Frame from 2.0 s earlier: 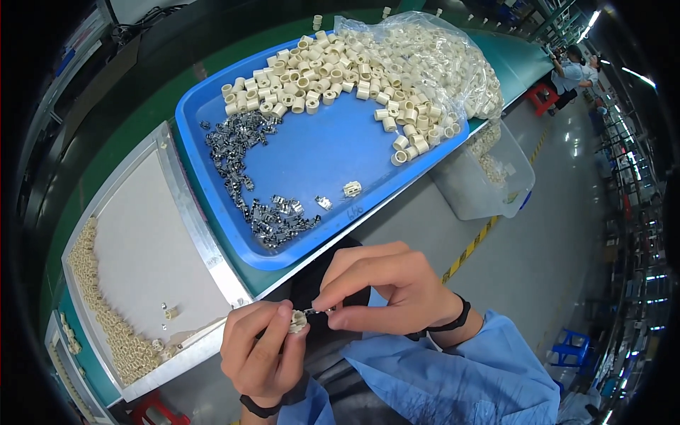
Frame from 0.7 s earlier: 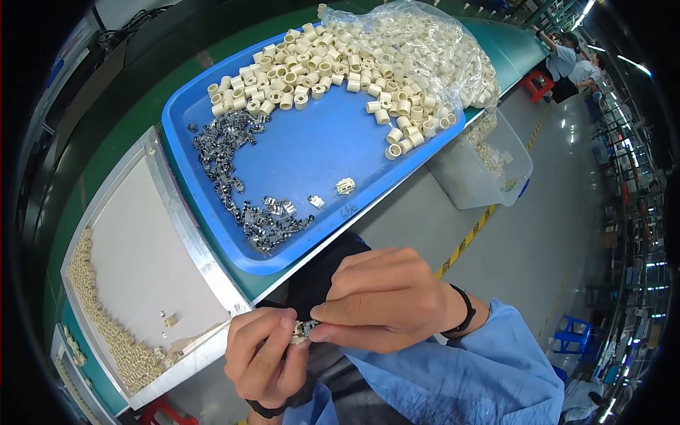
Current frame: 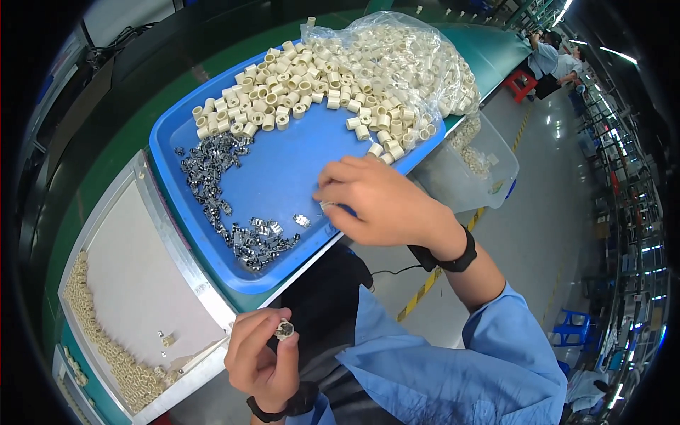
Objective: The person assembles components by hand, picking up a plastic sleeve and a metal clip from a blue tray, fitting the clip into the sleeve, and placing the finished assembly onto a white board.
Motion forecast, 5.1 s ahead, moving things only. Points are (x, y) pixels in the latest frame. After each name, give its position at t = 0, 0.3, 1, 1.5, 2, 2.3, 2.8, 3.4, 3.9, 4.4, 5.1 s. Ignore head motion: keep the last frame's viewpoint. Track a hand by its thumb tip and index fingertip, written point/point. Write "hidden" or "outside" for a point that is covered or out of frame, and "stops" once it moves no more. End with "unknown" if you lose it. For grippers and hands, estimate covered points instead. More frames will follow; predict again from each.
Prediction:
cream plastic socket core: (284, 330) (295, 322) (305, 318) (294, 310) (288, 303) (289, 311) (288, 317) (165, 148) (198, 77) (211, 62) (211, 62)
small metal clip: (286, 328) (298, 317) (308, 313) (298, 304) (288, 298) (291, 305) hidden hidden hidden hidden hidden
cream plastic sleeve: hidden hidden (357, 132) (327, 177) (291, 286) (306, 289) (285, 304) (163, 133) (198, 70) (210, 54) (210, 54)
cream plastic sleeve: hidden hidden hidden hidden (316, 124) (316, 124) (316, 124) (341, 149) (356, 165) hidden hidden
left hand: (291, 331)/(275, 313) (299, 324)/(289, 306) (305, 320)/(300, 301) (300, 313)/(287, 296) (282, 303)/(272, 286) (283, 312)/(274, 294) (285, 311)/(274, 295) (177, 164)/(171, 158) (196, 87)/(193, 86) (171, 87)/(171, 69) (97, 304)/(89, 297)
right hand: (337, 205)/(322, 191) (340, 208)/(335, 206) (364, 143)/(359, 127) (332, 185)/(328, 178) (298, 294)/(296, 283) (302, 302)/(292, 281) (279, 308)/(282, 294) (294, 216)/(282, 185) (350, 201)/(341, 176) (307, 225)/(299, 212) (306, 205)/(291, 205)

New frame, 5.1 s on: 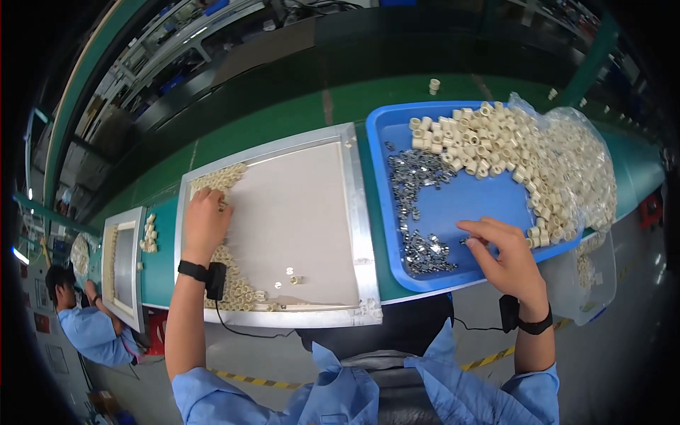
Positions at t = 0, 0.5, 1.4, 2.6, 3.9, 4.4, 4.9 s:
cream plastic socket core: hidden (221, 205) (390, 338) (399, 334) (403, 337) (407, 310) (417, 308)
small metal clip: (464, 241) (455, 228) (416, 336) (414, 335) (412, 336) (404, 312) (419, 308)
left hand: (224, 208)/(219, 199) (218, 203)/(216, 194) (387, 329)/(392, 320) (392, 327)/(398, 320) (401, 331)/(407, 322) (399, 313)/(408, 296) (410, 311)/(420, 293)
right hand: (473, 245)/(464, 239) (462, 234)/(458, 230) (419, 343)/(428, 332) (420, 338)/(430, 330) (422, 340)/(432, 333) (509, 248)/(504, 238) (507, 253)/(504, 249)

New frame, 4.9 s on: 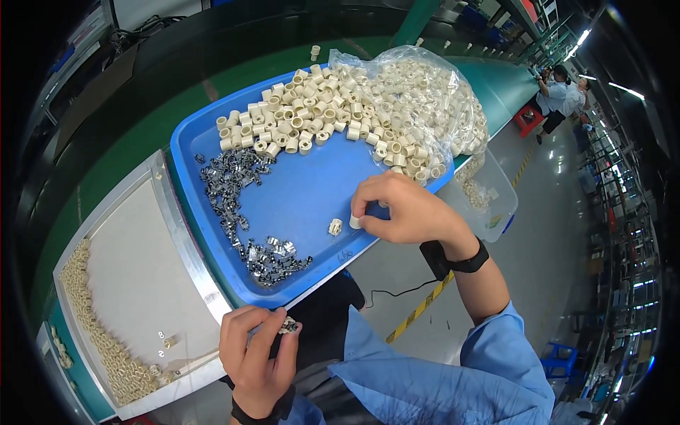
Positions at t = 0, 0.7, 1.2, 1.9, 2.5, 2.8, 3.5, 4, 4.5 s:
cream plastic socket core: (287, 325) (314, 336) (284, 312) (201, 88) (286, 68) stops
cream plastic sleeve: (356, 221) (316, 333) (289, 313) (198, 85) (287, 60) stops
cream plastic socket core: hidden hidden hidden hidden hidden hidden hidden (245, 367) (267, 385)
small metal clip: hidden hidden hidden hidden hidden hidden (286, 248) (280, 367) (281, 385)
left hand: (286, 329)/(279, 310) (298, 340)/(296, 328) (284, 319)/(274, 308) (198, 102)/(193, 102) (150, 123)/(152, 114) (82, 256)/(84, 247) (85, 277)/(78, 273) (241, 366)/(229, 358) (290, 388)/(249, 379)
right hand: (368, 221)/(362, 218) (328, 344)/(311, 326) (302, 326)/(282, 304) (338, 240)/(331, 201) (295, 253)/(289, 243) (300, 246)/(298, 238) (298, 250)/(289, 241) (287, 365)/(281, 350) (293, 386)/(294, 372)

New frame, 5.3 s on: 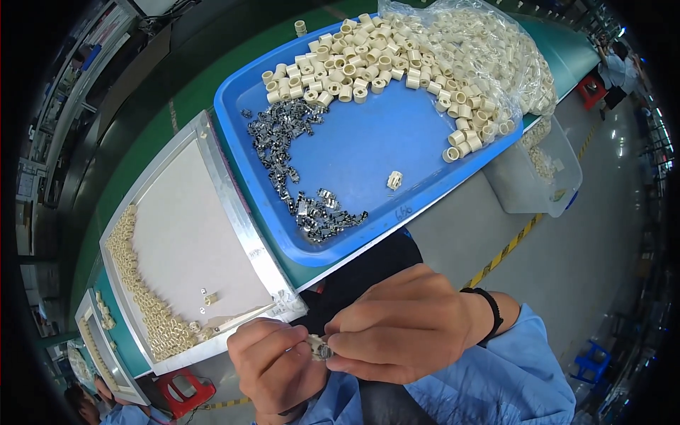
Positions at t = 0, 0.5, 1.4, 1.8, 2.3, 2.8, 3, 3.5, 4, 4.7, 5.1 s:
cream plastic socket core: (317, 347) (299, 309) (321, 300) (328, 295) (361, 278) (360, 302) (348, 282) (265, 55) (274, 48) (286, 31) (286, 31)
small metal clip: (324, 350) (300, 308) (323, 299) (329, 294) (360, 279) hidden hidden hidden hidden hidden hidden
cream plastic sleeve: (450, 154) (450, 154) (456, 154) (446, 164) (385, 260) (362, 309) (353, 286) (272, 44) (271, 42) (284, 23) (284, 23)
left hand: (330, 352)/(295, 344) (314, 303)/(290, 300) (328, 301)/(311, 293) (335, 297)/(319, 290) (352, 281)/(340, 277) (348, 307)/(340, 304) (346, 291)/(338, 282) (272, 74)/(264, 70) (273, 59)/(269, 57) (137, 199)/(141, 190) (136, 262)/(135, 258)
right hand: (338, 351)/(336, 337) (397, 200)/(379, 180) (466, 157)/(451, 158) (456, 172)/(442, 165) (383, 265)/(378, 246) (358, 326)/(349, 304) (346, 306)/(341, 278) (397, 198)/(386, 146) (401, 165)/(393, 147) (341, 195)/(335, 188) (344, 187)/(340, 179)

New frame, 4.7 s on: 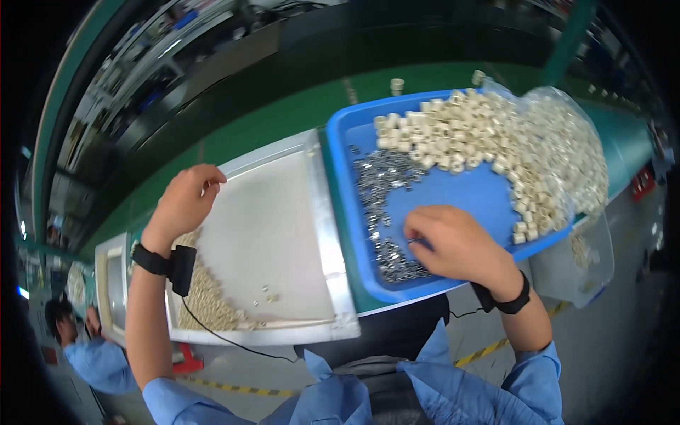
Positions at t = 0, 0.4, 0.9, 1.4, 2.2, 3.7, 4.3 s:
cream plastic socket core: hidden hidden hidden (352, 334) (373, 339) (364, 338) (376, 333)
small metal clip: hidden hidden (417, 236) (410, 269) (390, 340) (376, 342) (382, 335)
left hand: (215, 186)/(221, 180) (186, 238)/(187, 235) (186, 237)/(185, 231) (340, 340)/(346, 329) (373, 343)/(371, 327) (358, 344)/(361, 324) (371, 341)/(372, 321)
right hand: (412, 248)/(409, 240) (419, 243)/(419, 236) (423, 234)/(420, 228) (434, 232)/(430, 229) (397, 351)/(402, 337) (378, 345)/(380, 328) (399, 334)/(391, 321)

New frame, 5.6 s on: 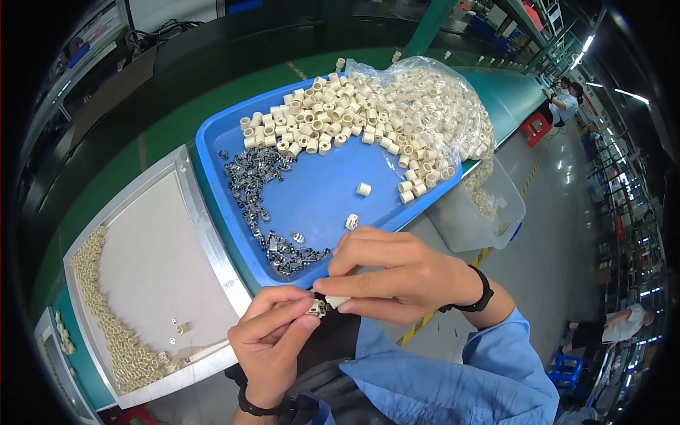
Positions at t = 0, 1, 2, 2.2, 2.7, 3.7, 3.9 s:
cream plastic socket core: (317, 308) (317, 312) (274, 64) (272, 81) (299, 70) stops
cream plastic sleeve: (337, 301) (324, 303) (277, 59) (275, 75) (299, 63) stops
left hand: (313, 318)/(307, 298) (323, 317)/(319, 293) (264, 75)/(263, 74) (268, 87)/(266, 86) (230, 84)/(229, 74) (101, 297)/(99, 295) (97, 297)/(94, 293)
right hand: (343, 309)/(322, 290) (343, 308)/(333, 301) (358, 205)/(349, 186) (344, 212)/(335, 195) (305, 248)/(299, 237) (325, 228)/(317, 223) (316, 229)/(306, 224)

